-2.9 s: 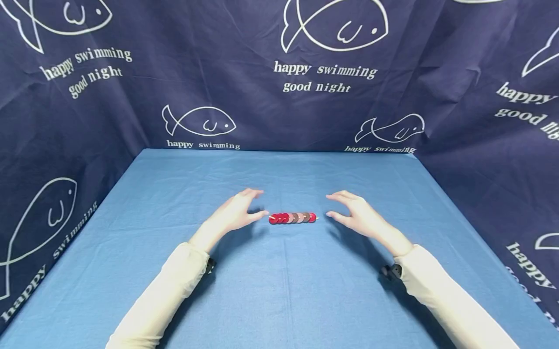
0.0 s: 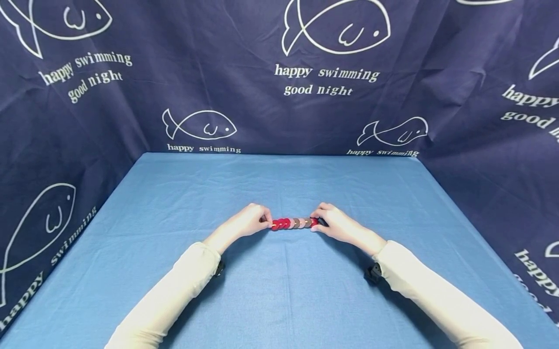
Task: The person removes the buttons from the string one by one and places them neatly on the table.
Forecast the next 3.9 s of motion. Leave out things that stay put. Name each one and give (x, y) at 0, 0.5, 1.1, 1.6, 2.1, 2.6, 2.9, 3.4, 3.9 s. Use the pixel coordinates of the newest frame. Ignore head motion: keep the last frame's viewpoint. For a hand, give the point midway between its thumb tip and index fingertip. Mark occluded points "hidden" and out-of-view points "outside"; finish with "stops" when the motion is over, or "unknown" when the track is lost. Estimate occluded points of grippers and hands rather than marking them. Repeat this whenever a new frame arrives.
red button: (314, 222) (314, 222) (314, 222) (315, 222) (317, 221) (319, 221) (322, 222) (324, 222) (327, 221)
right hand: (316, 225) (316, 225) (317, 225) (318, 224) (320, 224) (323, 224) (325, 224) (327, 224) (331, 222)

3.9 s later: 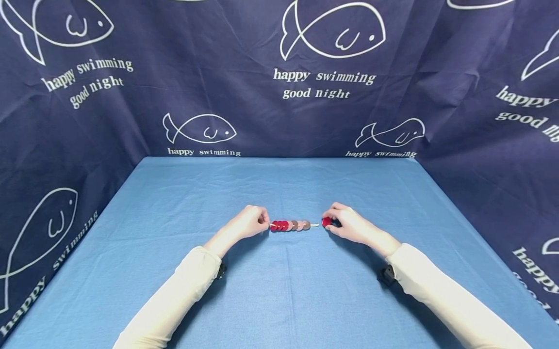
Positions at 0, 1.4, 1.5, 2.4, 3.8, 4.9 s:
right hand: (330, 223) (334, 225) (335, 225) (331, 220) (311, 220) (308, 225)

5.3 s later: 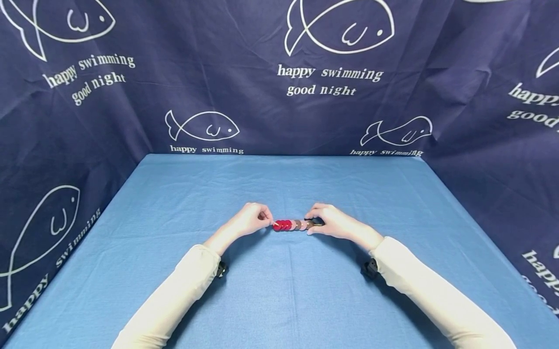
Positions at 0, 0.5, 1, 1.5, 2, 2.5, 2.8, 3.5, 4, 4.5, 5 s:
brown button: (309, 224) (310, 224) (310, 222) (310, 222) (309, 222) (311, 221) (313, 222) (316, 221) (318, 221) stops
right hand: (311, 227) (311, 228) (312, 225) (312, 224) (313, 223) (316, 223) (317, 223) (320, 224) (322, 224) stops

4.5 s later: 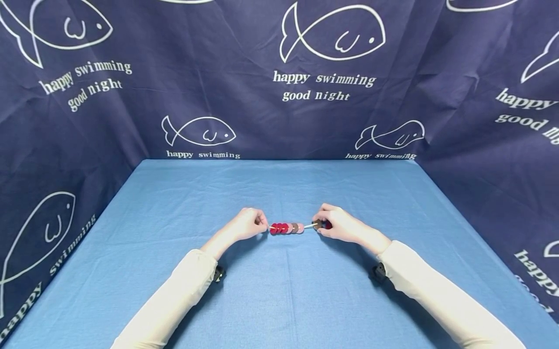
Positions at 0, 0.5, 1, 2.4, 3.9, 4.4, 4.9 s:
brown button: (318, 225) (319, 225) (320, 224) (327, 221) (337, 221) (339, 222) (341, 224)
right hand: (321, 228) (321, 228) (324, 227) (331, 222) (343, 223) stops

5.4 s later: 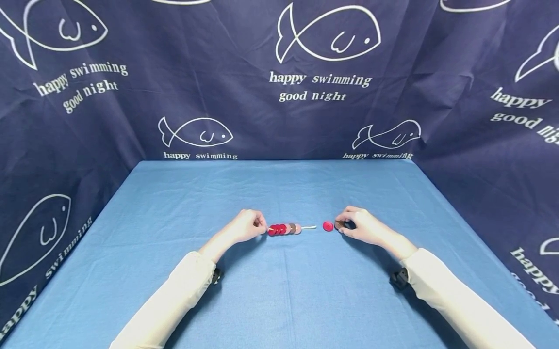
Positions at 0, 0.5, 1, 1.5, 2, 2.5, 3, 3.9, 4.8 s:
right hand: (344, 227) (343, 226) (343, 226) (342, 226) (343, 225) (342, 221) (340, 218) (327, 219) (312, 222)

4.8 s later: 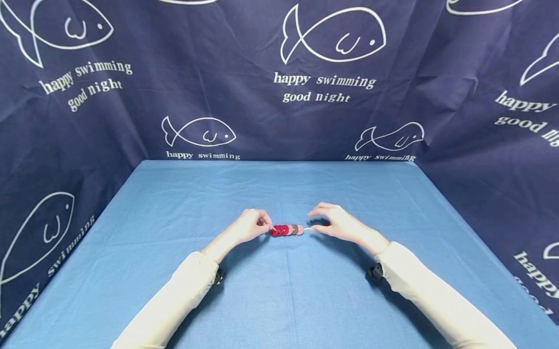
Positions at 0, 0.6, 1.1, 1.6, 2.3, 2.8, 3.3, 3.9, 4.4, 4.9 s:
pink button: (300, 230) (301, 230) (300, 230) (300, 229) (300, 229) (300, 229) (302, 228) (305, 226) (308, 226) (311, 226)
right hand: (315, 223) (309, 224) (303, 227) (302, 231) (301, 234) (302, 235) (304, 231) (307, 228) (310, 229) (314, 228)

